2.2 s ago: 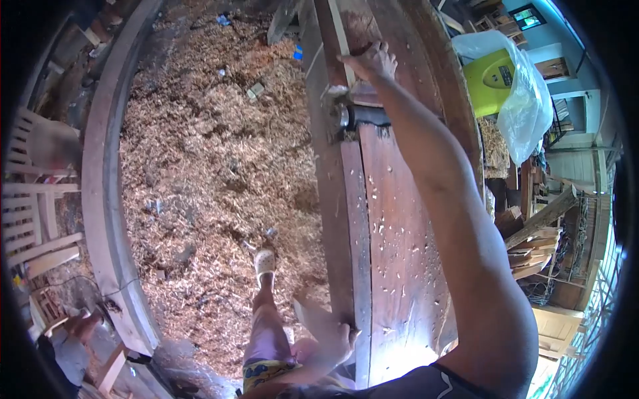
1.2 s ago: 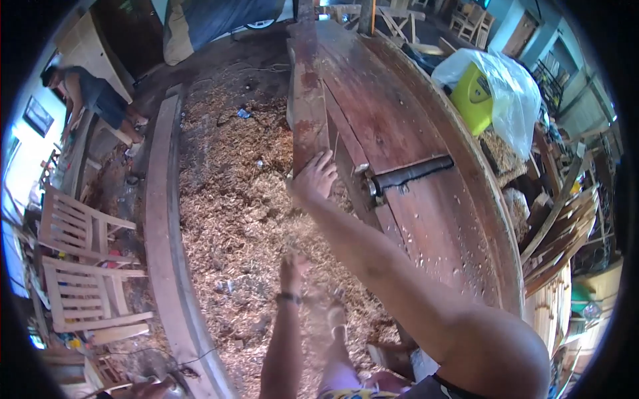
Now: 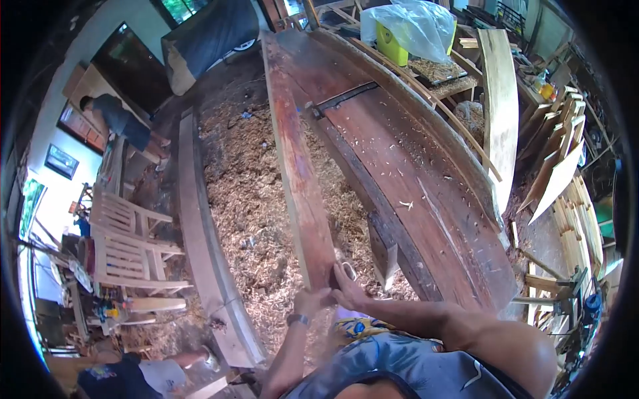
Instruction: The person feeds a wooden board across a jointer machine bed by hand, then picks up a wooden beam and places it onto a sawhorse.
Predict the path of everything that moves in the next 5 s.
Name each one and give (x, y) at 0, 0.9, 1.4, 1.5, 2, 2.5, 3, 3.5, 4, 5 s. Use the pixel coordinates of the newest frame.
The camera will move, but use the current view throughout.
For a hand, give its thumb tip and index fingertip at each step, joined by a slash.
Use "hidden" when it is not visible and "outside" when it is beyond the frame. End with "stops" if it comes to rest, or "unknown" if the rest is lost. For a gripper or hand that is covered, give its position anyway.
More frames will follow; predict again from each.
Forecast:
long reddish-brown wooden board: (295, 160) (284, 243) (280, 283) (282, 287) (275, 281) (274, 278) (310, 263) (371, 271) (370, 273) (378, 277)
left hand: (327, 285)/(321, 287) outside (248, 252)/(260, 258) (256, 253)/(267, 260) (262, 303)/(273, 315) (284, 351)/(253, 332) (308, 361)/(269, 337) (311, 343)/(290, 324) (283, 307)/(277, 280) (278, 229)/(298, 217)
right hand: (333, 288)/(339, 260) (293, 263)/(282, 273) (278, 307)/(272, 316) (278, 311)/(272, 319) (269, 252)/(263, 259) unknown

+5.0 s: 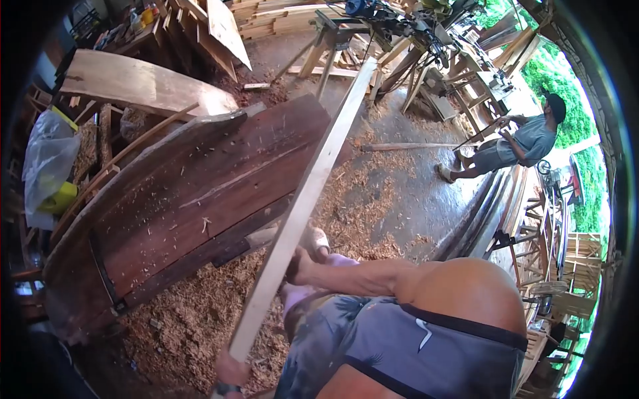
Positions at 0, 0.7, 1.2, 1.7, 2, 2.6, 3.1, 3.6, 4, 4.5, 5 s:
long reddish-brown wooden board: (280, 259) (257, 199) (309, 152) (347, 125) (358, 118) (380, 100) (355, 124) (364, 131) (386, 122) (378, 127) (370, 129)
left hand: (243, 359)/(227, 341) (200, 271)/(191, 250) (266, 201)/(242, 174) (356, 145)/(348, 151) (342, 123)/(350, 136) (335, 124)/(337, 124) (342, 126)/(335, 131) (367, 121)/(359, 123) (389, 112)/(379, 115) (393, 116)/(391, 129) (378, 128)/(377, 138)
right hand: (295, 235)/(271, 251) (369, 170)/(367, 174) (422, 123)/(423, 119) (412, 83)/(413, 71) (423, 78)/(427, 73) (414, 70)/(411, 72) (415, 77)/(411, 79) (427, 83)/(421, 86) (442, 83)/(437, 87) (442, 84)/(438, 88) (437, 94)/(434, 98)

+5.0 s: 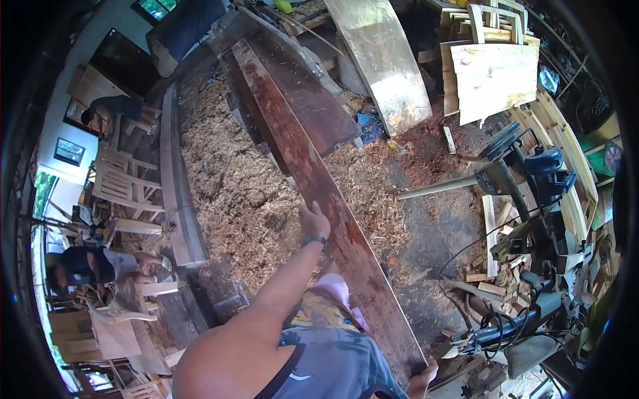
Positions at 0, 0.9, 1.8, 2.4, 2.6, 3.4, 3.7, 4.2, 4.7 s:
long reddish-brown wooden board: (319, 195) (298, 137) (267, 72) (260, 70) (258, 70) (243, 53) (234, 47) (226, 43) (225, 40)
left hand: (314, 199)/(309, 205) (291, 139)/(286, 147) (262, 72)/(260, 79) (292, 106)/(279, 95) (291, 105)/(279, 94) (251, 73)/(244, 71) (247, 95)/(239, 93) (248, 95)/(239, 93) (238, 94)/(231, 94)
right hand: (432, 357)/(428, 351) (411, 308)/(403, 305) (362, 181)/(359, 194) (306, 179)/(318, 148) (302, 174)/(311, 146) (271, 106)/(273, 88) (260, 89)/(266, 76) (250, 72)/(255, 62) (242, 61)/(247, 52)

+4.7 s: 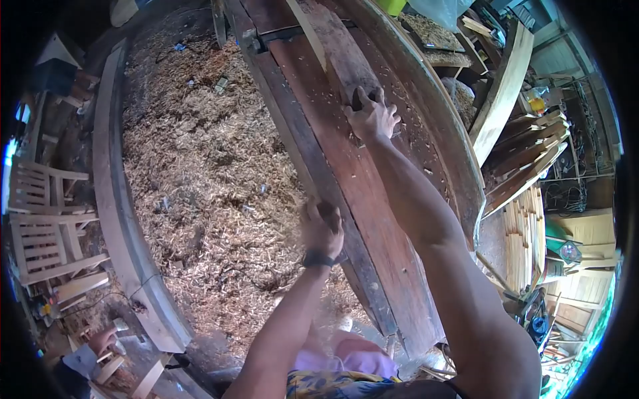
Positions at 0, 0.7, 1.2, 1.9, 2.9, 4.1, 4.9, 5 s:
long reddish-brown wooden board: (318, 18) (307, 4) outside outside (287, 2) outside (345, 32) (345, 32)
left hand: (335, 206)/(312, 193) (335, 210)/(318, 197) (336, 212)/(316, 197) (336, 208)/(317, 197) (320, 203)/(317, 203) (146, 263)/(145, 263) (106, 99)/(107, 102) (110, 101)/(110, 105)
right hand: (348, 107)/(361, 86) (345, 93)/(355, 74) (339, 76)/(350, 58) (332, 92)/(344, 71) (328, 177)/(345, 148) (293, 150)/(316, 115) (156, 47)/(175, 37) (160, 47)/(177, 40)

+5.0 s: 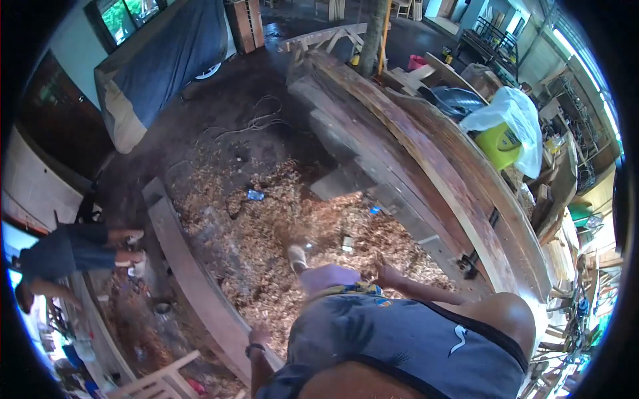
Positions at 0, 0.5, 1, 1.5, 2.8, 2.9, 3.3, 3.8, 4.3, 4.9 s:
wooden sawhorse: (329, 38) (329, 38) (329, 38) (329, 38) (332, 33) (331, 29) (333, 27) (352, 26) (367, 13) (367, 13)
left hand: (267, 321)/(266, 322) (224, 263)/(222, 266) (198, 119)/(198, 123) (261, 48)/(263, 57) (280, 56)/(281, 60) (281, 55)/(283, 58) (302, 39)/(305, 38) (333, 36)/(337, 38) (311, 59)/(304, 64) (246, 90)/(249, 101)
right hand: (369, 281)/(372, 261) (304, 159)/(312, 149) (287, 204)/(291, 205) (268, 61)/(276, 61) (320, 29)/(326, 35) (319, 27)/(324, 31) (332, 21)/(336, 26) (314, 37)/(319, 41) (268, 60)/(272, 68) (225, 101)/(225, 112)

